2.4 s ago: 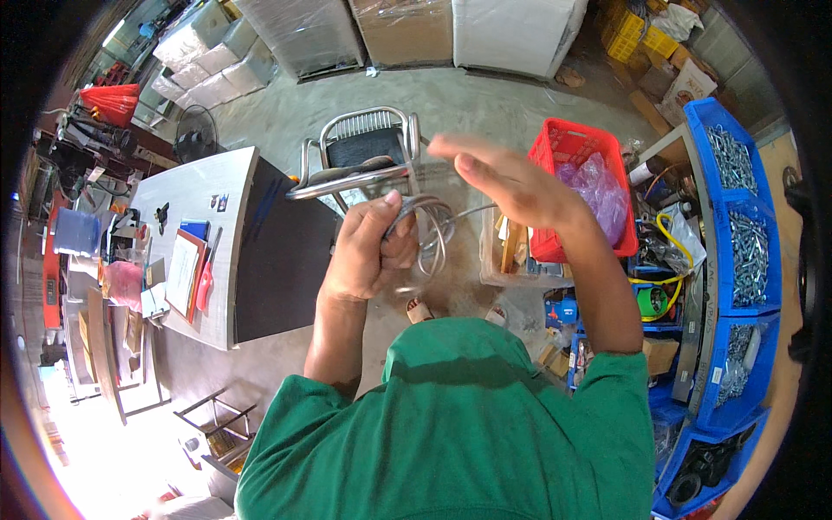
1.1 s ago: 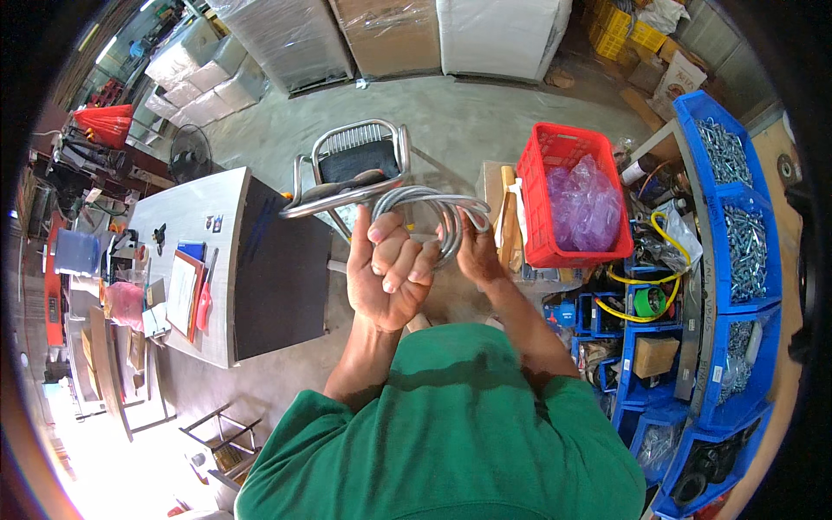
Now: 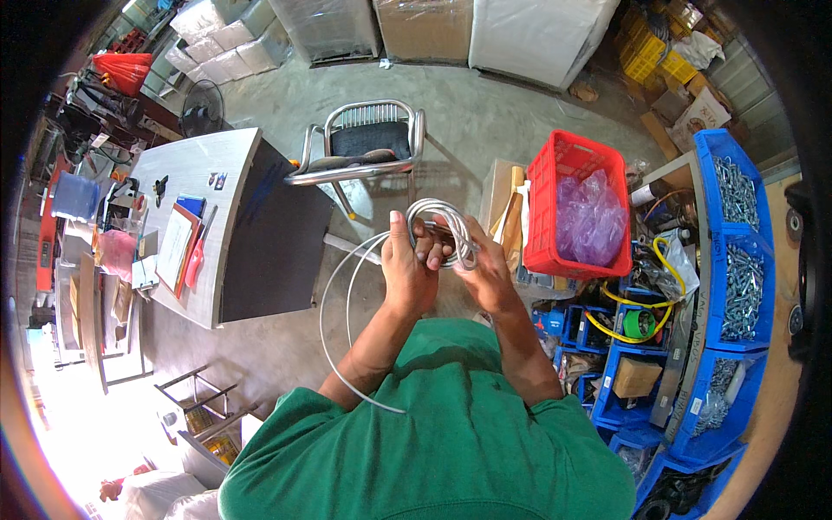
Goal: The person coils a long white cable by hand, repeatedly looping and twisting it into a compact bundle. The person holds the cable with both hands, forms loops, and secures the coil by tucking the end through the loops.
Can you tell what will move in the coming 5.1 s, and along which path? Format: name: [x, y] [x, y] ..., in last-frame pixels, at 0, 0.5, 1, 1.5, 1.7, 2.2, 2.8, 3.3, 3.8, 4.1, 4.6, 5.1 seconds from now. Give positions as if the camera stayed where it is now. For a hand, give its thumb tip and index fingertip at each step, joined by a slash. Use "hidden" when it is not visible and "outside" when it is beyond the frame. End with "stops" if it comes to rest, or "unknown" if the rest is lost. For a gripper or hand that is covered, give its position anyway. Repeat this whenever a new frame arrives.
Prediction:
long white cable: [437, 231] [443, 221] [449, 233] [453, 245] [454, 251] [446, 255] [445, 232] [472, 239] [461, 227] [463, 223] [459, 212] [443, 190]
left hand: [388, 215]/[421, 233] [413, 221]/[427, 226] [431, 235]/[419, 235] [441, 250]/[443, 247] [447, 259]/[455, 257] [445, 263]/[452, 256] [441, 245]/[450, 239] [458, 247]/[462, 230] [458, 238]/[466, 222] [459, 233]/[466, 221] [450, 196]/[457, 209] [434, 160]/[428, 190]
right hand: [450, 251]/[444, 221] [457, 217]/[456, 213] [458, 227]/[460, 222] [460, 234]/[454, 236] [463, 233]/[453, 236] [447, 242]/[442, 238] [453, 241]/[466, 239] [458, 241]/[460, 237] [461, 228]/[455, 232] [465, 226]/[461, 230] [461, 211]/[452, 215] [494, 217]/[481, 219]

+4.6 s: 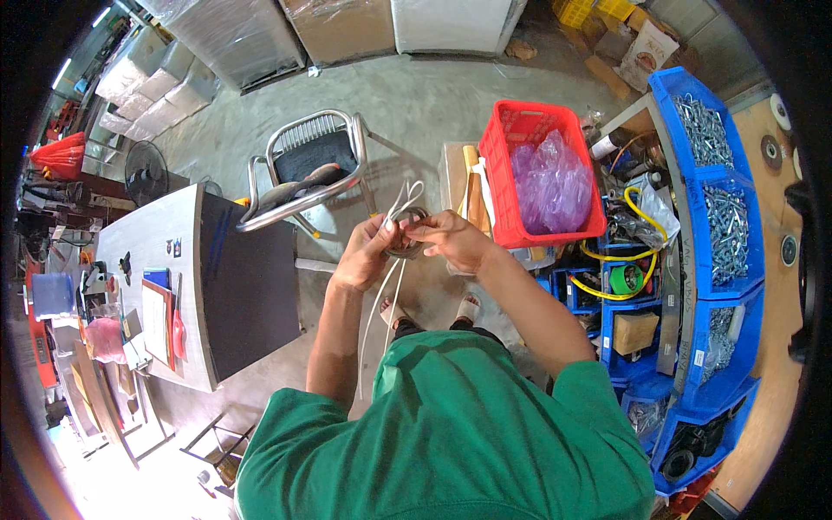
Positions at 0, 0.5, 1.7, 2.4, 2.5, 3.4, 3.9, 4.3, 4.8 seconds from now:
long white cable: [407, 231] [384, 213] [343, 250] [345, 305] [347, 309] [291, 265] [269, 247] [338, 276] [405, 288]
left hand: [391, 222]/[404, 229] [367, 185]/[370, 215] [320, 209]/[326, 230] [300, 282]/[298, 330] [300, 285]/[300, 333] [243, 260]/[264, 294] [221, 238]/[235, 270] [306, 262]/[327, 287] [382, 290]/[400, 313]
right hand: [408, 229]/[401, 233] [443, 228]/[431, 233] [477, 332]/[456, 326] [578, 221]/[583, 214] [578, 221]/[583, 213] [490, 222]/[477, 232] [489, 326]/[488, 325] [517, 317]/[518, 313] [414, 298]/[411, 278]

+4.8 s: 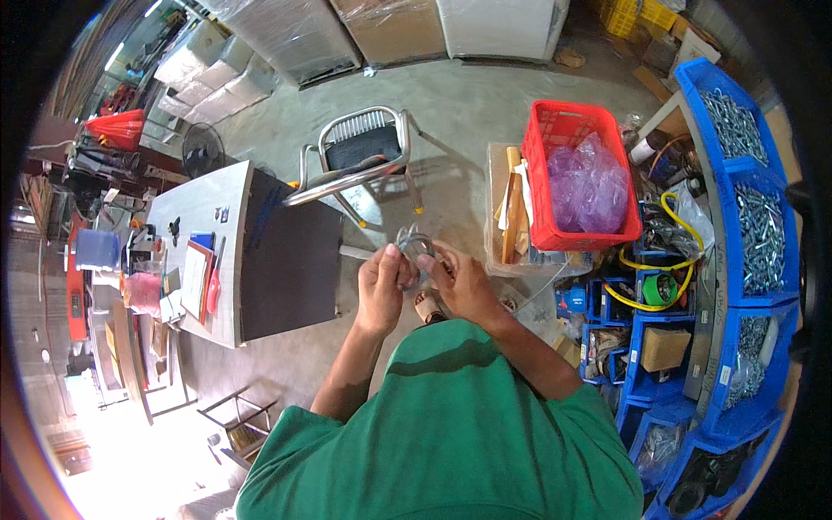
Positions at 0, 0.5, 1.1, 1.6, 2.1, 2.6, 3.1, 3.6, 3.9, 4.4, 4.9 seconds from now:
long white cable: [415, 251] [421, 295] [439, 296] [431, 323] [378, 269] [254, 228] [343, 242] [354, 246] [378, 239] [407, 230] [414, 222]
left hand: [390, 247]/[406, 272] [391, 245]/[414, 284] [429, 252]/[441, 274] [432, 311]/[447, 290] [375, 263]/[379, 256] [257, 209]/[263, 214] [327, 230]/[342, 229] [347, 231]/[360, 229] [371, 225]/[379, 222] [400, 226]/[397, 223] [409, 223]/[402, 219]
right hand: [422, 261]/[425, 247] [441, 292]/[453, 286] [465, 294]/[475, 290] [452, 298]/[463, 290] [496, 249]/[492, 230] [503, 313]/[505, 323] [409, 205]/[401, 219] [375, 222]/[363, 234] [393, 228]/[378, 235] [417, 229]/[411, 221] [412, 237]/[413, 228]

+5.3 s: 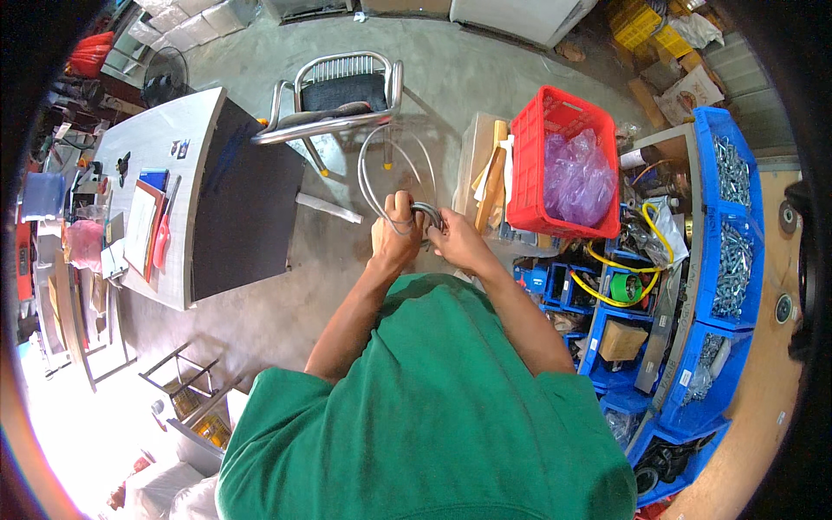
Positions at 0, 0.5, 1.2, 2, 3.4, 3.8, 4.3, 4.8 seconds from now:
long white cable: [425, 214] [427, 245] [428, 232] [387, 229] [407, 298] [411, 301] [414, 296] [375, 205]
left hand: [419, 212]/[408, 201] [429, 245]/[422, 242] [425, 231]/[415, 232] [383, 217]/[379, 221] [395, 260]/[422, 284] [404, 269]/[429, 293] [417, 277]/[419, 290] [347, 171]/[342, 203]
right hand: [428, 232]/[429, 225] [447, 249]/[444, 246] [441, 249]/[446, 238] [583, 257]/[580, 242] [453, 313]/[483, 312] [485, 304]/[515, 302] [527, 274]/[549, 268] [486, 245]/[490, 235]

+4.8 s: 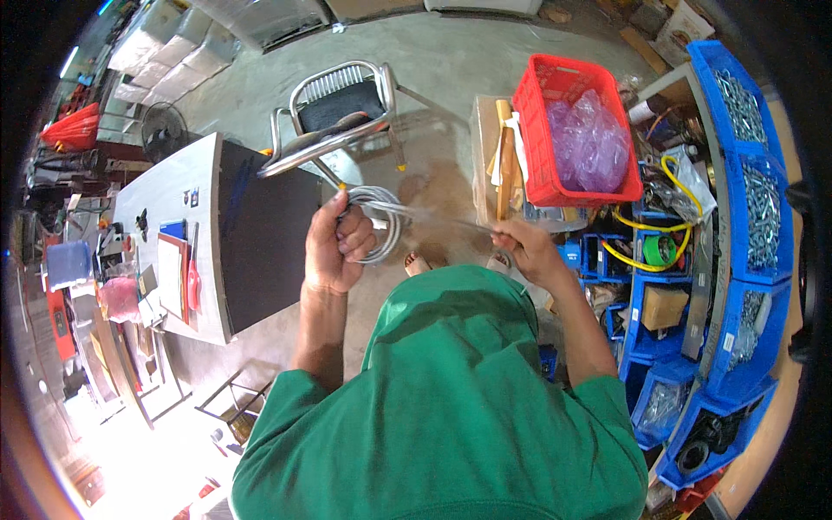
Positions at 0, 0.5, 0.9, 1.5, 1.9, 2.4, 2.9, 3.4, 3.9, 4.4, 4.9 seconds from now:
long white cable: [374, 221] [370, 212] [451, 199] [450, 187] [464, 201] [485, 215] [443, 173] [457, 153] [469, 188] [466, 198] [468, 202]
left hand: [336, 197]/[339, 228] [334, 183]/[340, 208] [419, 177]/[442, 195] [423, 178]/[430, 183] [446, 196]/[442, 192] [477, 235]/[489, 222] [410, 129]/[411, 167] [409, 125]/[423, 168] [431, 166]/[450, 176] [439, 179]/[458, 208] [459, 186]/[468, 199]
right hand: [498, 237]/[501, 225] [537, 238]/[534, 254] [534, 162]/[521, 173] [467, 180]/[457, 191] [466, 225]/[458, 228] [494, 220]/[493, 214] [597, 218]/[598, 216] [542, 175]/[520, 181] [535, 160]/[512, 167] [513, 162]/[496, 176] [498, 165]/[458, 165]

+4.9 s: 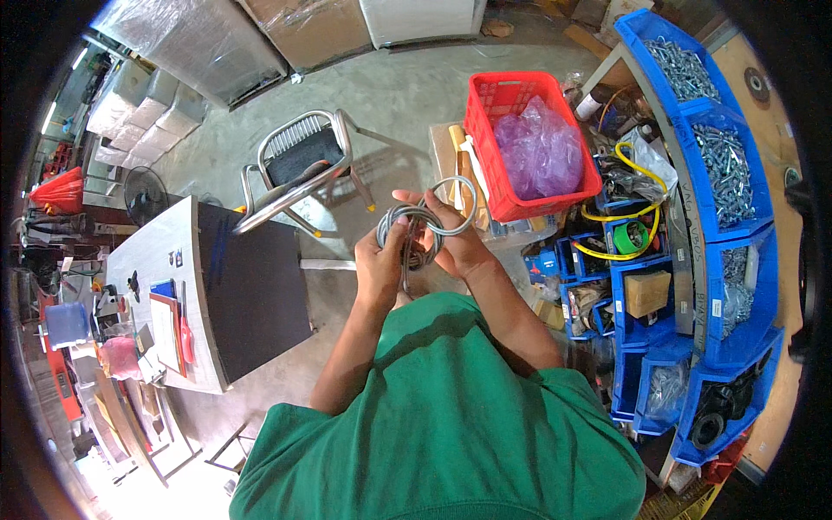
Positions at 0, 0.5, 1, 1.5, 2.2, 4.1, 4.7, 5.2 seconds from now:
long white cable: [412, 231] [400, 215] [392, 219] [367, 199] [393, 192] [426, 239] [411, 253] [398, 285]
left hand: [399, 218]/[413, 229] [392, 206]/[399, 215] [371, 201]/[379, 208] [342, 180]/[354, 191] [381, 173]/[398, 185] [398, 231]/[406, 220] [409, 260]/[408, 255] [398, 297]/[404, 291]
right hand: [434, 192]/[398, 200] [404, 243]/[413, 273] [448, 282]/[464, 309] [480, 344]/[497, 355] [439, 289]/[471, 264] [436, 234]/[439, 208] [420, 247]/[416, 221] [404, 284]/[398, 261]

